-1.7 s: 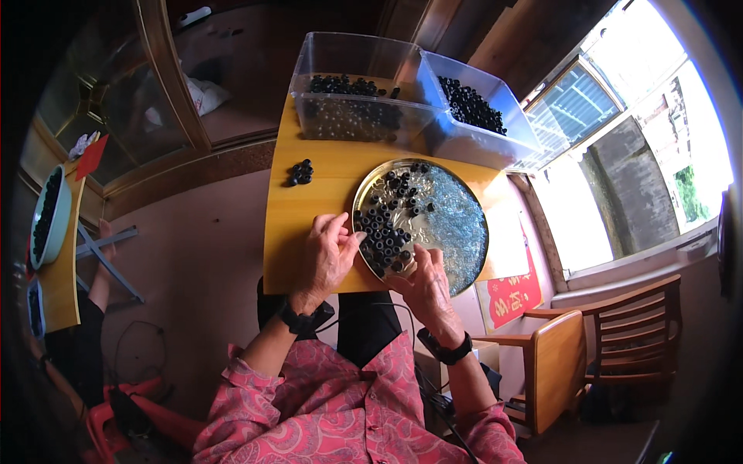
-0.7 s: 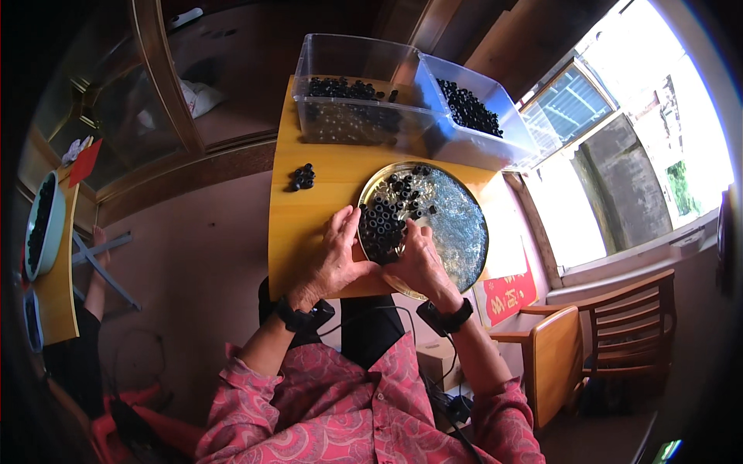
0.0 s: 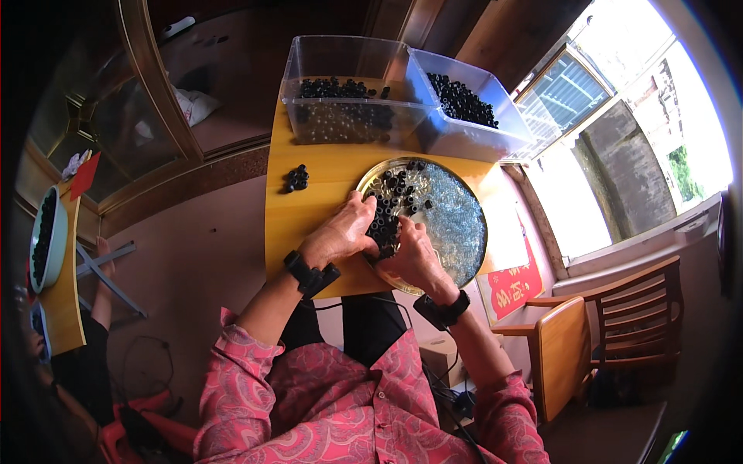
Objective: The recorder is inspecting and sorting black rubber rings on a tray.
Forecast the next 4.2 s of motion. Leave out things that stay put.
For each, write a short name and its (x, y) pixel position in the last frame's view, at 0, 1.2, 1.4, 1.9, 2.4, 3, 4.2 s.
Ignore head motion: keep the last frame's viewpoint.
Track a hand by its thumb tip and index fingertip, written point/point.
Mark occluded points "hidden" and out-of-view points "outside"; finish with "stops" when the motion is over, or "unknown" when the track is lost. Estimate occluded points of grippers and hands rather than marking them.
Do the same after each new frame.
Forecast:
handful of black rubber rings: (383, 230) (396, 224) (395, 224) hidden hidden (394, 216) (356, 189)
left hand: (372, 252)/(369, 205) (399, 213)/(400, 204) (401, 205)/(396, 201) (401, 201)/(397, 199) (401, 203)/(396, 202) (396, 194)/(394, 199) (345, 166)/(359, 166)
right hand: (380, 265)/(405, 218) (378, 242)/(398, 225) (376, 239)/(391, 221) (373, 238)/(395, 213) (371, 238)/(388, 221) (372, 225)/(393, 213) (390, 212)/(391, 198)

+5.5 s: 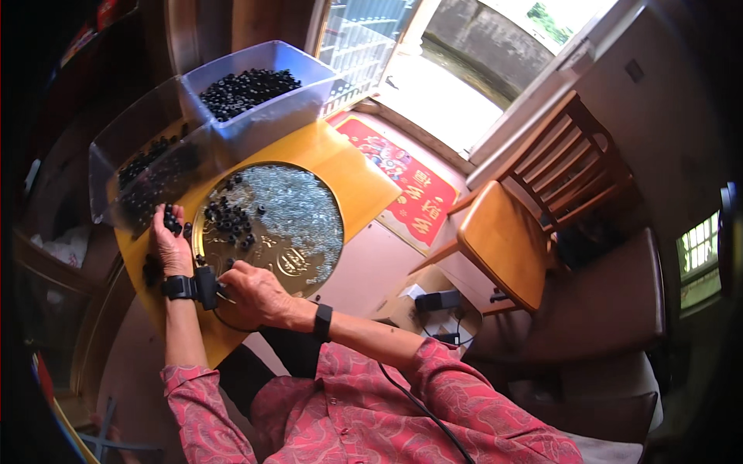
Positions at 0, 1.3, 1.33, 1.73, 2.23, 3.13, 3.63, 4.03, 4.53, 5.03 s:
handful of black rubber rings: (230, 220) (230, 220) (230, 220) (230, 220) (244, 231) (236, 240) (202, 216) (194, 196) (197, 196) hidden
left hand: (158, 207)/(163, 205) (178, 225)/(172, 222) (182, 225)/(175, 222) (199, 226)/(193, 214) (238, 244)/(239, 216) (237, 249)/(237, 231) (207, 222)/(211, 212) (192, 200)/(190, 188) (184, 196)/(187, 192) (222, 283)/(207, 253)
right hand: (230, 289)/(225, 280) (252, 282)/(245, 273) (256, 277)/(249, 267) (267, 249)/(259, 214) (253, 258)/(258, 219) (243, 257)/(242, 235) (216, 237)/(216, 235) (207, 213)/(199, 211) (218, 193)/(222, 195) (257, 291)/(251, 263)

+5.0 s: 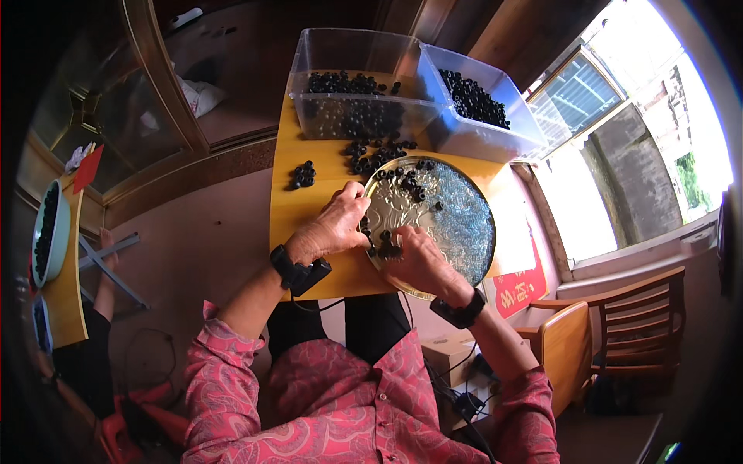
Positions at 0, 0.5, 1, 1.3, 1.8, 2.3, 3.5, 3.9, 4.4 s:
handful of black rubber rings: (385, 245) (374, 223) (379, 189) (383, 174) hidden hidden hidden hidden hidden
left hand: (364, 234)/(371, 201) (360, 207)/(362, 199) (357, 201)/(362, 192) (360, 206)/(364, 198) stops
right hand: (391, 263)/(401, 237) (374, 235)/(385, 214) (369, 204)/(388, 184) (380, 185)/(396, 166) (407, 147)/(409, 135) (398, 174)/(408, 161) (389, 176)/(394, 159) (387, 176)/(393, 160) (388, 178)/(393, 167)

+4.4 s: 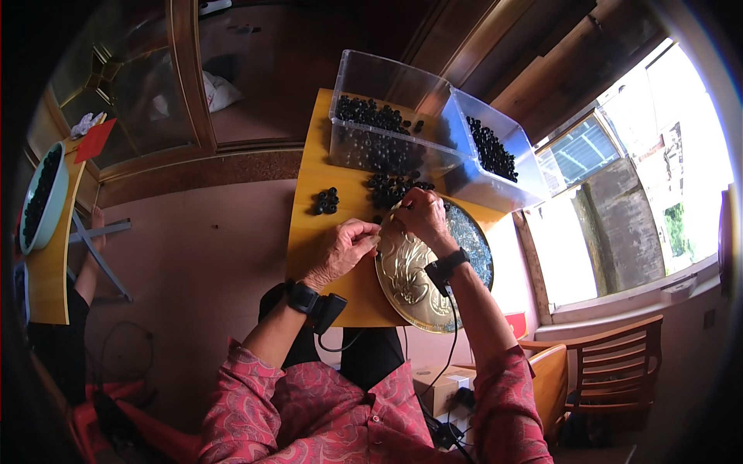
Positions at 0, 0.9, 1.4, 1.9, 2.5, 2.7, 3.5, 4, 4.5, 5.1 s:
right hand: (401, 214)/(408, 204) (414, 190)/(413, 182) (380, 248)/(381, 240) (429, 212)/(430, 199) (423, 228)/(428, 216) (430, 212)/(433, 204) (457, 222)/(457, 227) (443, 247)/(453, 245) (427, 188)/(429, 198) (489, 271)/(486, 272)

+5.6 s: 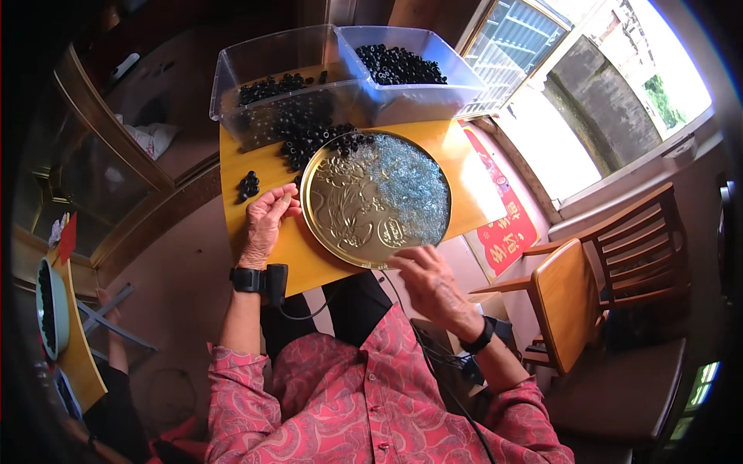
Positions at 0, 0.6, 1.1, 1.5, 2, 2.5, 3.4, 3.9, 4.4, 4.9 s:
small cluster of black rubber rings: (248, 186) (248, 186) (248, 186) (248, 186) (248, 186) (247, 185) (260, 160) stops
left hand: (288, 196)/(295, 187) (286, 199)/(293, 190) (289, 201)/(295, 193) (296, 201)/(302, 194) (285, 202)/(286, 195) (257, 193)/(226, 178) (271, 168)/(257, 154) (242, 163)/(243, 155) (264, 178)/(265, 175) (302, 214)/(297, 200)
right hand: (405, 276)/(394, 261) (388, 278)/(384, 270) (443, 240)/(443, 229) (445, 240)/(445, 235) (448, 238)/(447, 236) (476, 237)/(479, 236) (481, 264)/(483, 264) (476, 264)/(478, 264) (483, 264)/(485, 264) (463, 240)/(465, 236)

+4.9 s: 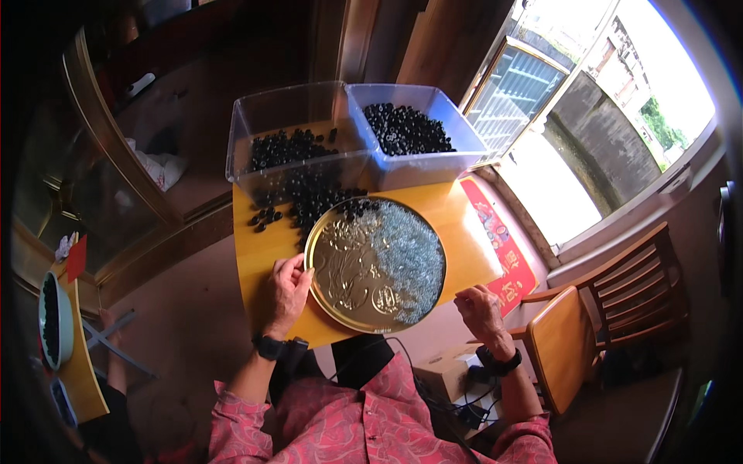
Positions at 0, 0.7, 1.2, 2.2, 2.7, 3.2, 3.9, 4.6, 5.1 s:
handful of black rubber rings: hidden hidden hidden (403, 141) (398, 131) (346, 243) (326, 253) (338, 264) (338, 264)
right hand: (460, 299)/(462, 296) (427, 143)/(427, 144) (389, 157)/(392, 150) (395, 153)/(395, 150) (395, 139)/(390, 134) (343, 249)/(336, 244) (323, 269)/(317, 251) (397, 149)/(404, 137) (398, 163)/(390, 136)

